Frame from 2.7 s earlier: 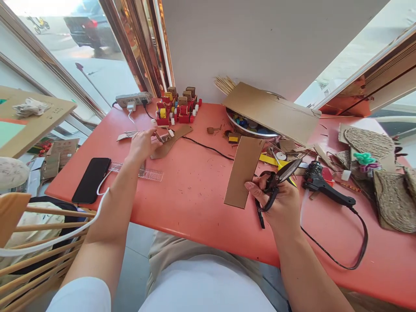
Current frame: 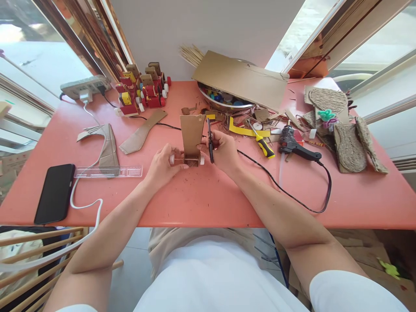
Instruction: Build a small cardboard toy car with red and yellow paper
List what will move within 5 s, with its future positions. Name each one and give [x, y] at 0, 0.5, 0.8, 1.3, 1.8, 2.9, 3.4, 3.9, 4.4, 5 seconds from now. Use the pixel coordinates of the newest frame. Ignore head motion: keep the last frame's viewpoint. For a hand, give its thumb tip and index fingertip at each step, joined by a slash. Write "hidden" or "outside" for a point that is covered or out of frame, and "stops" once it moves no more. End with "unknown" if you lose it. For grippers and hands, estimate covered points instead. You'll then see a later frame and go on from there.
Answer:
black scissors: [211, 141] [209, 146] [221, 137] [209, 151] [209, 153] hidden [216, 167] stops
cardboard strip with one red side: [192, 135] [191, 140] [190, 142] [188, 141] [189, 138] [185, 132] [201, 117] [198, 124] [195, 128] [202, 156]
left hand: [185, 166]/[178, 155] [185, 165]/[185, 156] [184, 165]/[185, 156] [184, 164]/[185, 154] [186, 164]/[187, 151] [188, 163]/[185, 149] [200, 149]/[193, 143] [195, 151]/[189, 150] [189, 153]/[182, 154] [193, 156]/[186, 155]
right hand: [189, 145]/[209, 146] [190, 148]/[209, 150] [197, 145]/[218, 144] [207, 153]/[209, 152] [211, 150]/[206, 149] [193, 147]/[187, 149] [200, 149]/[191, 143] [197, 152]/[196, 149] [195, 153]/[196, 152] [196, 157]/[200, 154]

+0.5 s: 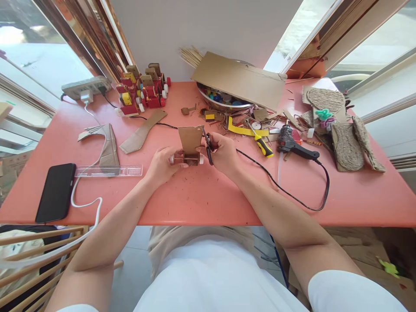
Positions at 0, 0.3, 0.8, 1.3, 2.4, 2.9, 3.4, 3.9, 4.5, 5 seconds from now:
black scissors: [209, 146] [220, 137] [209, 150] [209, 152] hidden [216, 165] stops
cardboard strip with one red side: [190, 140] [189, 141] [188, 141] [188, 138] [184, 132] [200, 117] [197, 123] [194, 127] [201, 155] [200, 138]
left hand: [185, 165]/[185, 156] [184, 164]/[185, 155] [184, 163]/[185, 153] [186, 163]/[187, 151] [188, 162]/[185, 149] [199, 148]/[192, 142] [195, 150]/[188, 149] [189, 152]/[182, 153] [193, 155]/[185, 154] [196, 156]/[186, 158]
right hand: [189, 147]/[208, 149] [196, 144]/[217, 143] [207, 152]/[208, 152] [210, 149]/[205, 148] [193, 147]/[186, 149] [199, 147]/[190, 142] [197, 151]/[195, 148] [194, 152]/[195, 151] [195, 155]/[200, 153] [191, 157]/[199, 155]

